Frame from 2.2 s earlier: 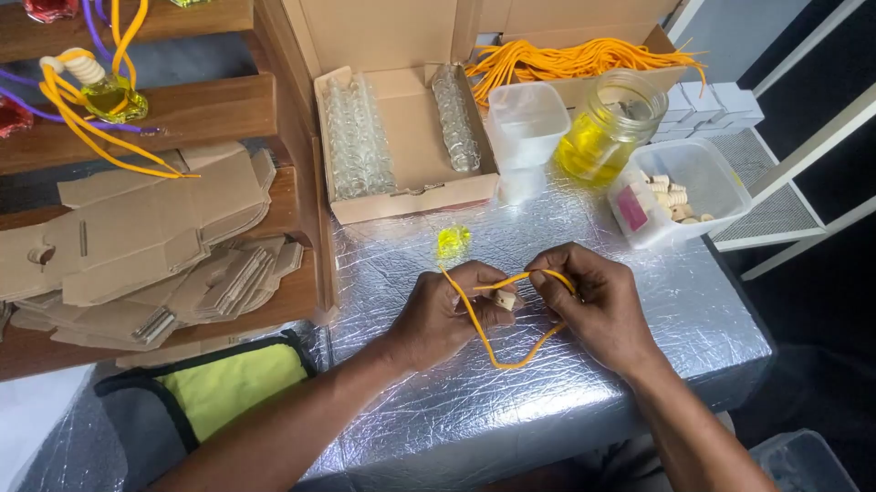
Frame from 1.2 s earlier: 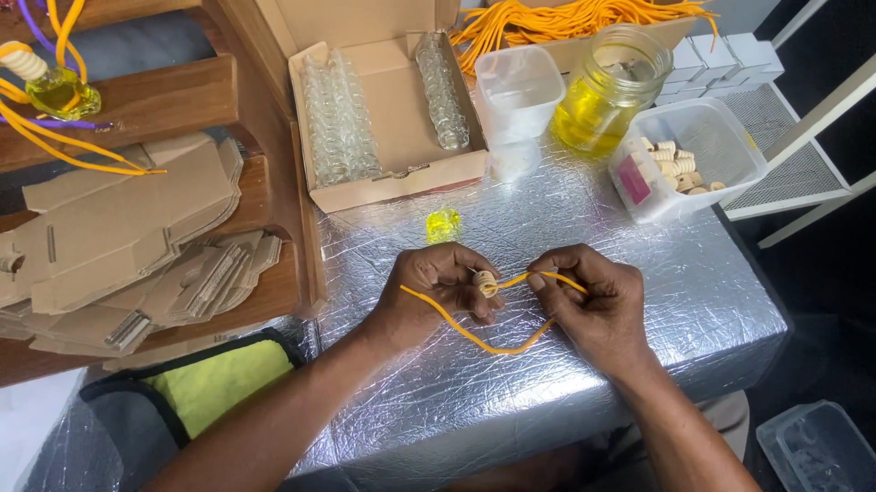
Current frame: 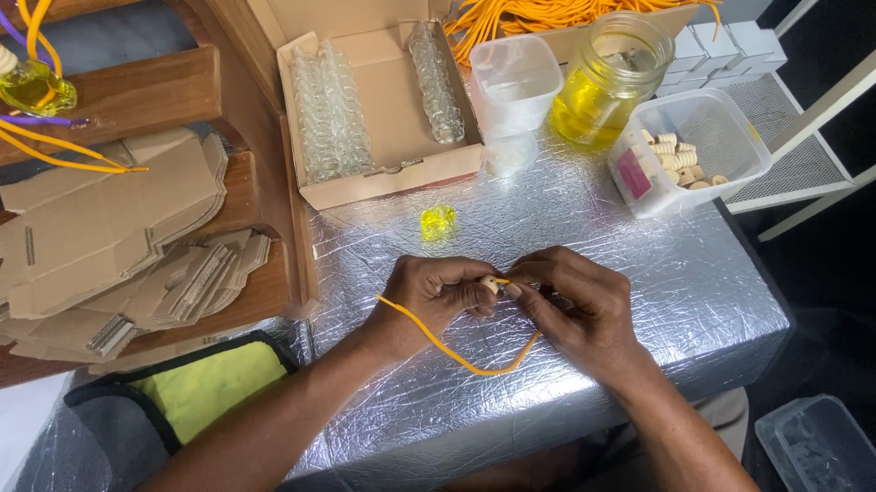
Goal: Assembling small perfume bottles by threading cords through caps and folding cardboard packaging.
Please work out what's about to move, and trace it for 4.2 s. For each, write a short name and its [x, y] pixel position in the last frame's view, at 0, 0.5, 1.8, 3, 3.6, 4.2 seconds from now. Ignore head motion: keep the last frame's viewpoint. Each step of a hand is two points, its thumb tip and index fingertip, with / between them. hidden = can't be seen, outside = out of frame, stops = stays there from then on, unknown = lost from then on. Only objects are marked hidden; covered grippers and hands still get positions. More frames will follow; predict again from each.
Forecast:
left hand: [495, 288]/[502, 280] [504, 303]/[491, 277] [498, 296]/[496, 268] [499, 298]/[492, 273] [499, 299]/[493, 276] [502, 307]/[480, 273]

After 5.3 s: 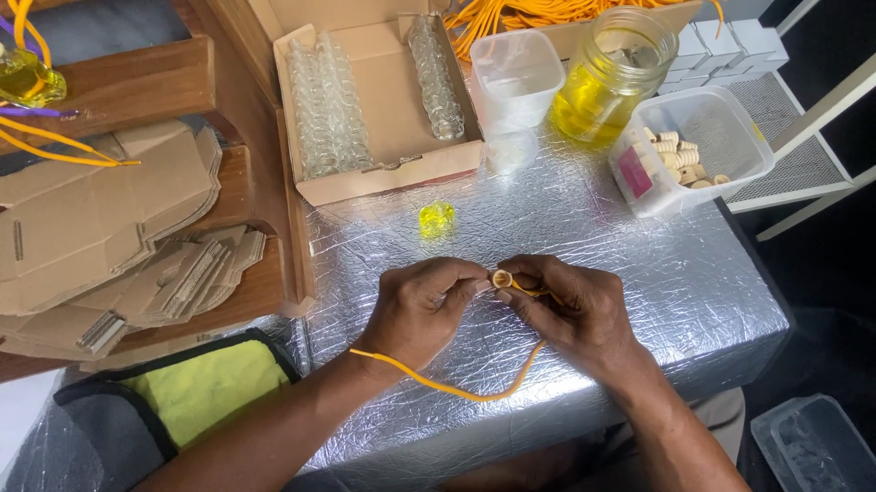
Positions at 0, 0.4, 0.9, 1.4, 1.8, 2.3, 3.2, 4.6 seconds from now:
orange cord: [531, 358] [547, 332] [551, 290] [548, 269] [548, 254] [545, 259] [529, 242] [569, 290]
ribbed wooden cap: [502, 279] [534, 257] [550, 244] [551, 236] [540, 240] stops
left hand: [476, 276]/[489, 277] [468, 280]/[469, 272] [385, 252]/[394, 244] [392, 265]/[395, 258] [468, 305]/[477, 307] [476, 293]/[474, 289] [485, 291]/[485, 271] [478, 299]/[489, 290]
right hand: [504, 291]/[505, 271] [528, 261]/[535, 253] [547, 249]/[545, 248] [550, 240]/[555, 236] [565, 298]/[551, 286] [469, 386]/[480, 377] [505, 290]/[505, 290] [712, 224]/[723, 189]

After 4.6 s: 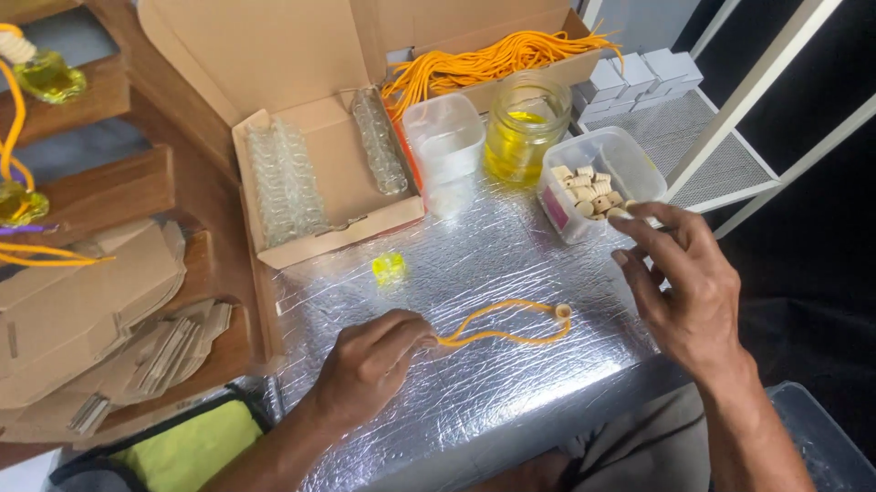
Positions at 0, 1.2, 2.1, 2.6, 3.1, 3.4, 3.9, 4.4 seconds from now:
orange cord: [506, 321] [487, 362] hidden hidden [504, 323] [483, 327] [449, 331] [421, 310]
small wooden bead: hidden hidden hidden hidden hidden [444, 318] [414, 309] [400, 293]
left hand: [429, 338]/[434, 330] [445, 397]/[412, 391] unknown
right hand: [613, 252]/[614, 223] [584, 285]/[610, 289] [603, 281]/[613, 289] [608, 306]/[614, 317] [580, 299]/[560, 280] [452, 329]/[449, 314] [422, 310]/[418, 311] [405, 290]/[394, 296]

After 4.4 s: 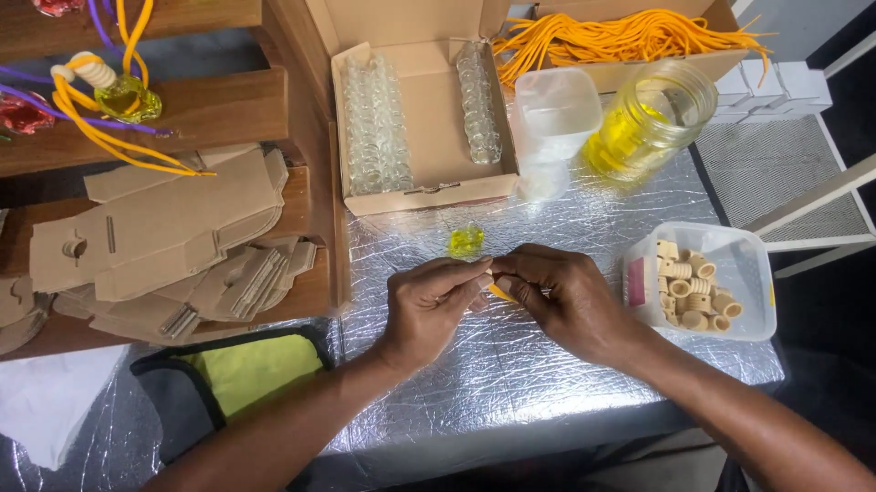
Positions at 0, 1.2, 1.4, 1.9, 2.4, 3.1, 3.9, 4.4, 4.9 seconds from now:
orange cord: [504, 292] [552, 322] [550, 319] [531, 297] [512, 273] [520, 282] stops
clear plastic tub of wooden caps: [698, 282] [680, 227] [682, 219] stops
small wooden bead: [489, 272] [490, 283] [490, 278] [472, 265] [472, 266] [479, 278] stops
left hand: [481, 283]/[491, 265] [489, 293]/[491, 277] [489, 291]/[490, 276] [475, 270]/[474, 260] [473, 277]/[470, 262] [484, 288]/[476, 275] stops
right hand: [499, 272]/[484, 274] [651, 274]/[655, 241] [594, 300]/[611, 263] [478, 281]/[475, 262] [502, 274]/[501, 271] [507, 278]/[504, 285] [503, 281]/[493, 279] [500, 279]/[488, 279] [503, 276]/[498, 285]

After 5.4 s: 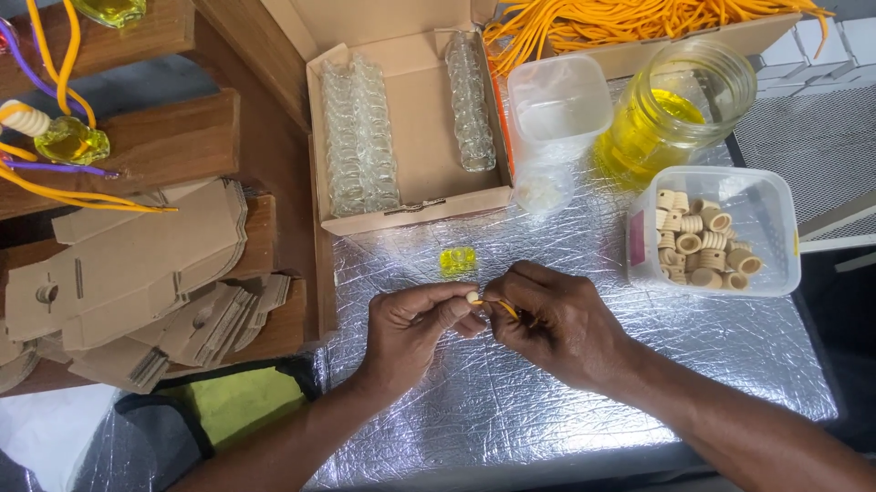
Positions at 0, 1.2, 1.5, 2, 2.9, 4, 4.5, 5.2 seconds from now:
orange cord: [511, 310] hidden hidden [526, 340] [560, 363] [457, 369] [505, 357] [478, 368]
small wooden bead: [474, 297] [477, 303] [479, 303] [480, 315] hidden hidden [560, 337] [554, 328]
left hand: [470, 305]/[478, 293] [477, 308]/[480, 297] [476, 310]/[477, 297] [474, 313]/[472, 309] [462, 329]/[467, 337] [357, 367]/[358, 371] [449, 355]/[489, 349] [453, 269]/[454, 241]
right hand: [494, 302]/[488, 314] [498, 305]/[489, 315] [489, 305]/[479, 307] [486, 320]/[477, 302] [481, 337]/[474, 339] [521, 363]/[515, 364] [552, 305]/[551, 299] [551, 191]/[542, 177]

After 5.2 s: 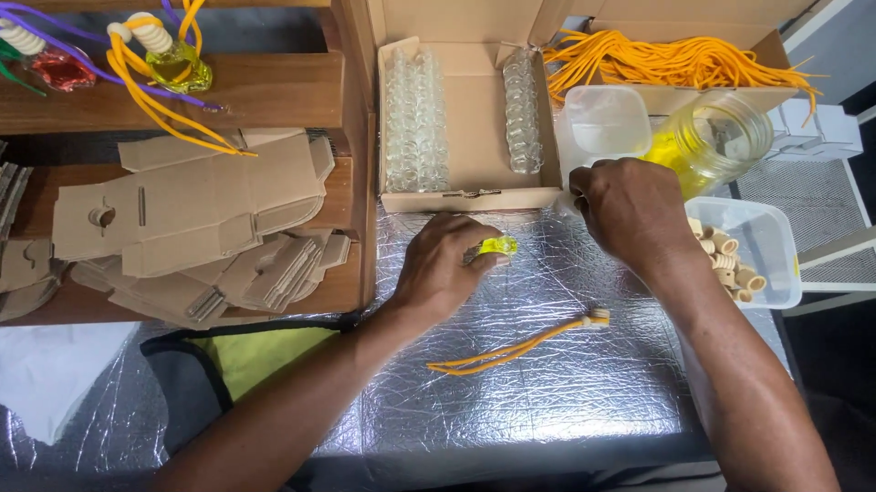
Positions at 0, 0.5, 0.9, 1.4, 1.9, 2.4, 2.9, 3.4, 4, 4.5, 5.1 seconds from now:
tiny translucent plastic stopper: hidden [561, 201] [503, 239] [506, 242] hidden hidden hidden hidden [496, 231] stops
left hand: [493, 258]/[499, 232] [500, 262]/[500, 233] [494, 257]/[499, 236] [494, 257]/[500, 239] [506, 260]/[506, 249] [507, 257]/[513, 238] [504, 256]/[513, 236] [496, 253]/[505, 238] [490, 257]/[490, 204] [495, 278]/[491, 216] [485, 271]/[493, 213]
right hand: [589, 200]/[581, 187] [568, 191]/[554, 181] [508, 236]/[493, 225] [511, 237]/[499, 234] [516, 253]/[504, 234] [515, 254]/[505, 237] [517, 258]/[506, 237] [504, 250]/[501, 245] [503, 277]/[509, 247] [490, 294]/[497, 243] [531, 241]/[513, 215]

